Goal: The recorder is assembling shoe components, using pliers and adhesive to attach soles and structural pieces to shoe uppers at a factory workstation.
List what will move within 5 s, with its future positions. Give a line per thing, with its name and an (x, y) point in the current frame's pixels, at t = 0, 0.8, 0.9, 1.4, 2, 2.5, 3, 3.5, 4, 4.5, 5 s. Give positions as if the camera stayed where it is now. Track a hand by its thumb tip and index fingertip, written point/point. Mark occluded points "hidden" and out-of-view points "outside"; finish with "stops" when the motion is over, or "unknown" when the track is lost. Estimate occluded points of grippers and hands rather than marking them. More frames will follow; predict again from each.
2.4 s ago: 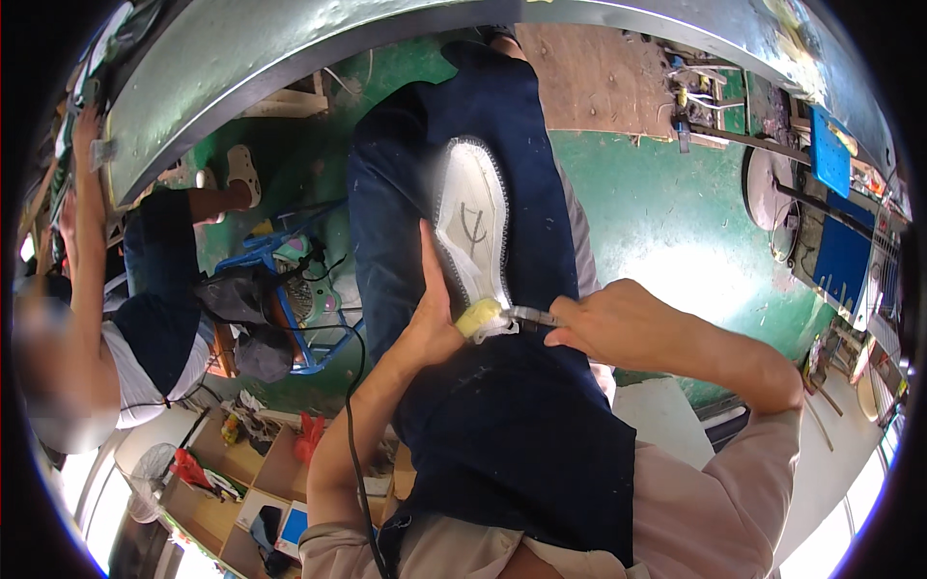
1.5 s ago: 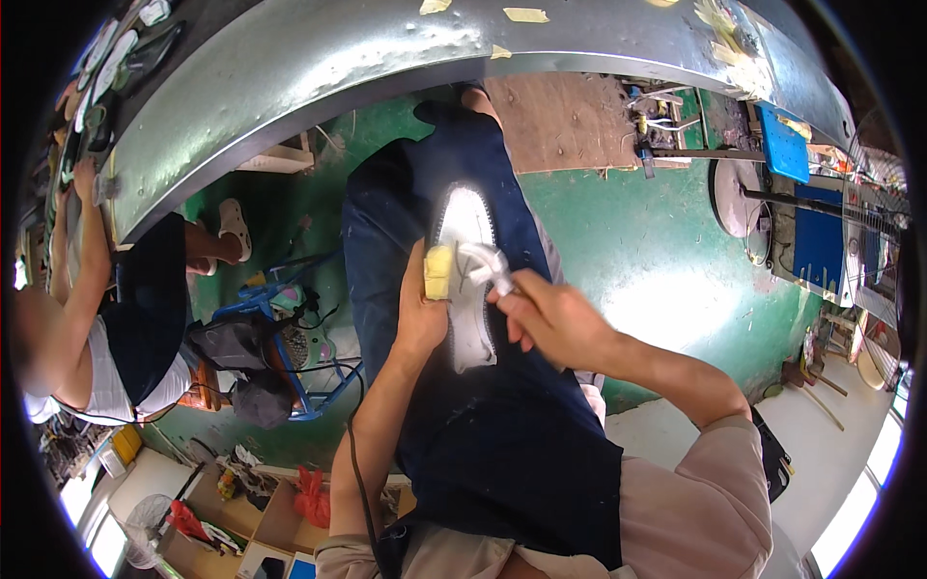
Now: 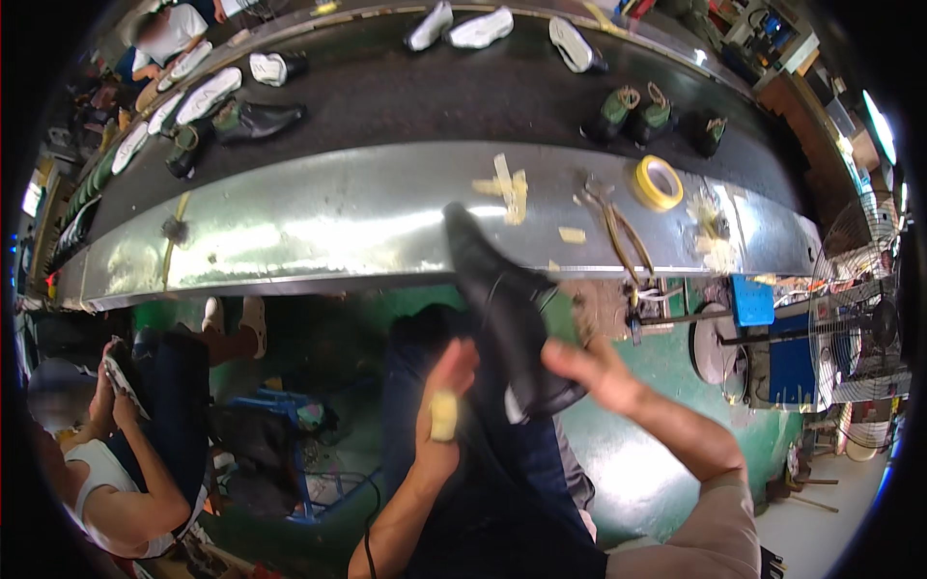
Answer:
black leather shoe on green last: (510, 318) (585, 98) stops
black leather shoe on green last: (430, 26) (430, 26) (430, 26) (430, 26) (430, 26) (430, 26) (430, 26) (430, 26) (466, 29) (325, 204) (304, 226)
left hand: (444, 390)/(454, 343) (400, 418)/(400, 397) (403, 420)/(406, 402) (405, 411)/(406, 398) (419, 409)/(415, 396) (408, 456)/(405, 441) (386, 435)/(380, 424) (371, 365)/(372, 355) (360, 426)/(362, 415) (347, 427)/(356, 408) (305, 323)/(250, 323)
right hand: (546, 346)/(527, 325) (568, 453)/(570, 449) (565, 468)/(566, 465) (586, 455)/(581, 458) (557, 308)/(548, 317) (570, 325)/(568, 320) (582, 338)/(583, 339) (472, 92)/(473, 96) (488, 45)/(509, 39) (394, 122)/(407, 143) (459, 121)/(466, 119)

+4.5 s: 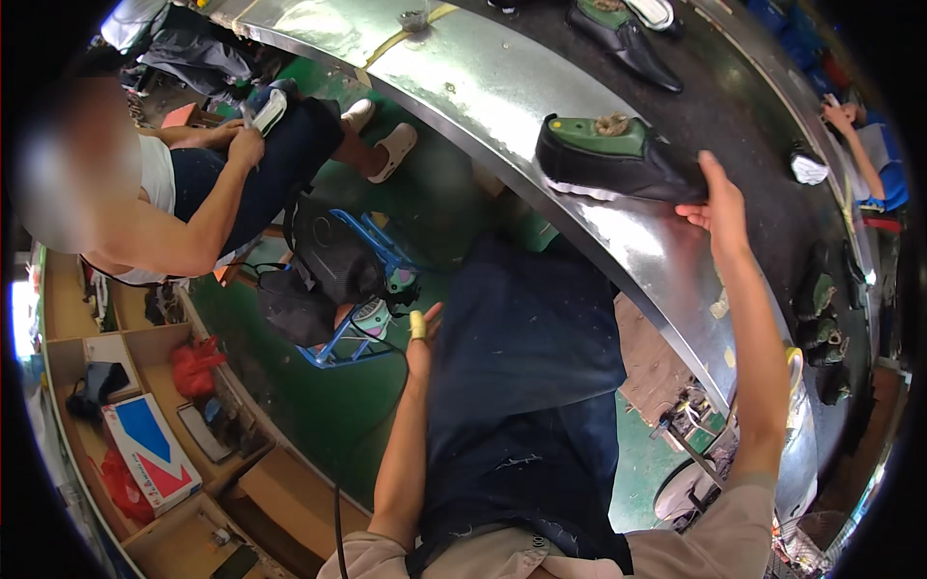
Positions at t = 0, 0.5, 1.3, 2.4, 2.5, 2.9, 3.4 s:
metal lasting pliers: (746, 370) (746, 370) (746, 370) (746, 370) (753, 354) (643, 369) (576, 367)
black leather shoe on green last: (623, 162) (599, 165) (610, 126) (642, 191) stops
black leather shoe on green last: (808, 165) (808, 165) (813, 167) (542, 386) (550, 398) (567, 378) (594, 385)
left hand: (420, 315)/(439, 304) (528, 242)/(470, 191) (614, 190)/(548, 144) (485, 337)/(526, 323) (479, 337)/(521, 312) (537, 322)/(551, 284) (555, 341)/(560, 307)
right hand: (708, 154)/(690, 169) (726, 187)/(727, 187) (810, 184)/(823, 200) (756, 355)/(773, 339) (749, 359)/(767, 343) (638, 390)/(623, 379) (574, 377)/(584, 380)

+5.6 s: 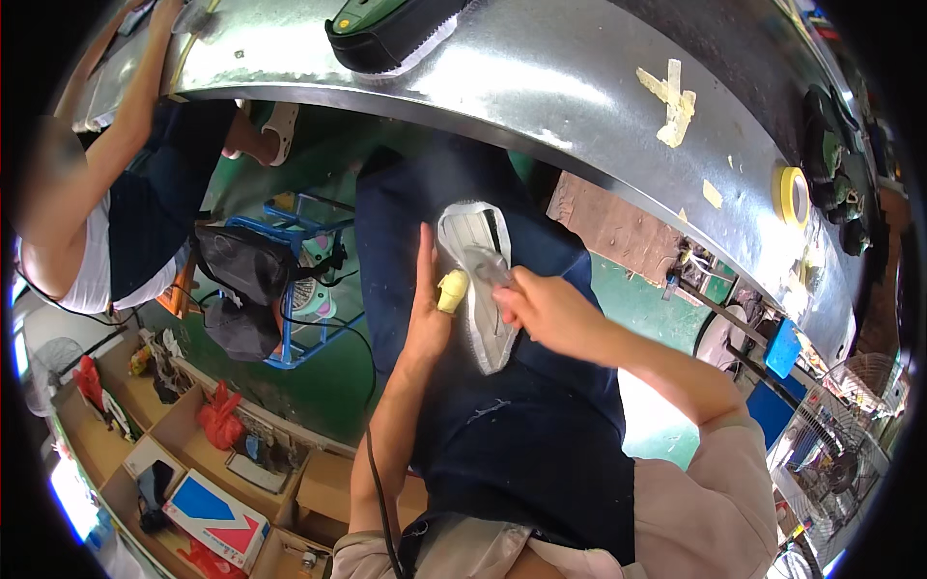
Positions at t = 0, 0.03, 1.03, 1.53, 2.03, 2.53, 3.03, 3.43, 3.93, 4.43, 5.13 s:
metal lasting pliers: (500, 284) (503, 283) (529, 324) (516, 300) (591, 227) (564, 238) (470, 267) (508, 305) (506, 282) (485, 308) (518, 340)
black leather shoe on green last: (478, 285) (480, 285) (496, 284) (489, 278) (452, 386) (472, 281) (488, 284) (479, 279) (486, 285) (464, 275) (480, 285)
left hand: (459, 271)/(429, 224) (461, 272)/(427, 224) (496, 300)/(441, 257) (501, 312)/(460, 272) (425, 396)/(394, 321) (449, 222)/(456, 204) (446, 269)/(456, 238) (438, 262)/(457, 232) (445, 272)/(451, 236) (443, 289)/(433, 253) (472, 306)/(436, 256)
right hand: (503, 295)/(513, 297) (505, 293)/(510, 301) (535, 345)/(549, 336) (527, 319)/(535, 303) (593, 243)/(580, 245) (557, 265)/(546, 241) (480, 292)/(483, 285) (504, 324)/(507, 325) (522, 299)/(535, 290) (485, 319)/(498, 312) (524, 346)/(543, 348)

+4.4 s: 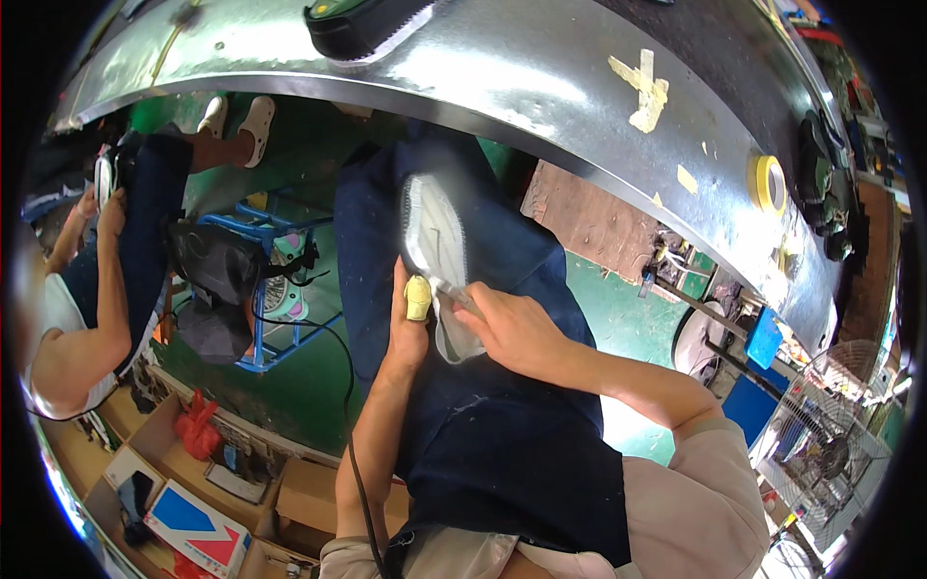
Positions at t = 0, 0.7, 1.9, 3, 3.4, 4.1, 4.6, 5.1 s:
metal lasting pliers: (461, 300) (495, 332) (458, 263) (616, 198) (643, 108) stops
black leather shoe on green last: (369, 25) (369, 25) (369, 25) (369, 25) (369, 25) (369, 25) (369, 25) (415, 78)
black leather shoe on green last: (439, 265) (455, 273) (452, 268) (445, 269) (439, 278) (752, 112) (787, 98) (787, 98)
left hand: (417, 282)/(407, 246) (446, 298)/(410, 248) (411, 248)/(427, 234) (404, 263)/(457, 256) (383, 264)/(448, 261) (401, 269)/(390, 228) (394, 259)/(398, 241) (374, 245)/(389, 226)
right hand: (460, 310)/(474, 303) (501, 338)/(521, 340) (465, 276)/(474, 288) (610, 226)/(610, 215) (586, 203)/(583, 172) (778, 105)/(747, 107) outside outside

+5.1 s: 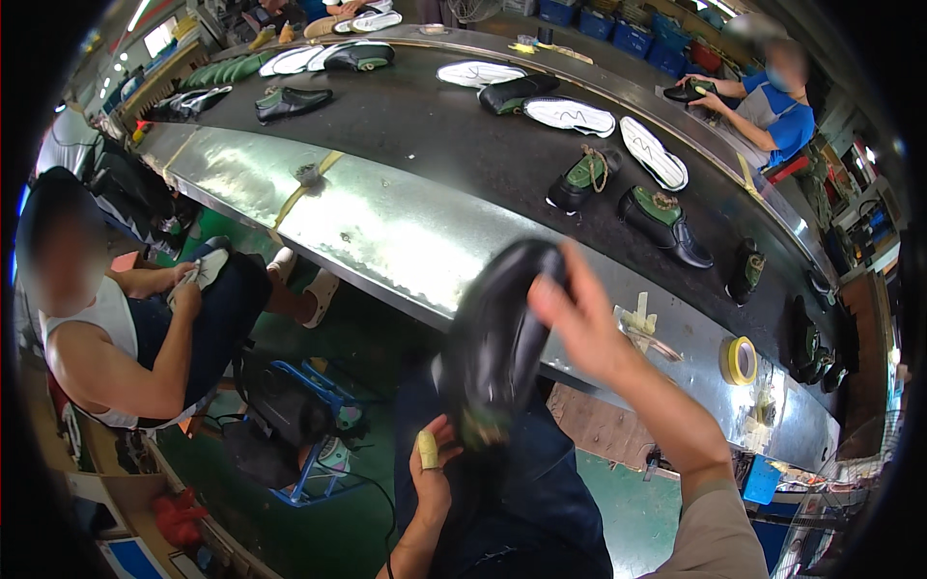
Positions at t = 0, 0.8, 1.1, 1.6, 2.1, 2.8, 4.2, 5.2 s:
metal lasting pliers: (643, 334) (643, 334) (643, 334) (631, 327) (524, 421) (526, 452) (511, 493) (530, 510)
black leather shoe on green last: (500, 340) (499, 460) (473, 468) (482, 464) (499, 476) (490, 477) (505, 470) (507, 462)
left hand: (433, 435)/(444, 422) (487, 451)/(469, 436) (446, 442)/(470, 436) (481, 417)/(459, 392) (500, 441)/(498, 408) (492, 438)/(492, 408) (489, 442)/(488, 412) (499, 495)/(475, 458)
right hand: (537, 279)/(528, 255) (532, 511)/(538, 505) (519, 505)/(508, 493) (629, 352)/(638, 336) (521, 424)/(530, 406) (525, 469)/(535, 464) (547, 499)/(546, 491) (537, 523)/(555, 523)

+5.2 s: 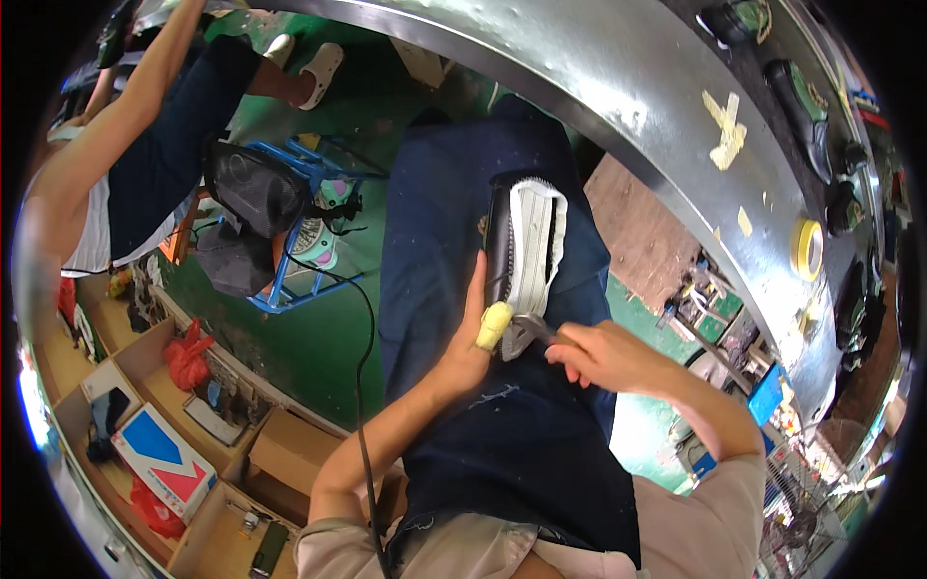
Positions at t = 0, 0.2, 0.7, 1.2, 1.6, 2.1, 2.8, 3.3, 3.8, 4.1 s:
metal lasting pliers: (543, 333) (549, 301) (535, 281) (534, 235) (516, 207) (582, 245) (544, 283) (532, 263) (521, 260) (524, 270)
black leather shoe on green last: (524, 261) (523, 255) (520, 255) (508, 260) (506, 261) (557, 316) (523, 256) (519, 257) (513, 257) (505, 250)
left hand: (507, 305)/(484, 247) (514, 301)/(475, 241) (486, 295)/(472, 232) (475, 244)/(472, 180) (509, 234)/(476, 170) (439, 255)/(451, 183) (486, 201)/(498, 172) (485, 242)/(478, 201) (478, 244)/(468, 202) (488, 257)/(473, 215)
right hand: (549, 355)/(570, 360) (552, 330)/(568, 315) (547, 300)/(562, 288) (536, 260)/(555, 257) (526, 234)/(545, 222) (586, 261)/(570, 266) (546, 300)/(541, 304) (549, 287)/(566, 275) (544, 282)/(564, 274) (528, 288)/(551, 280)

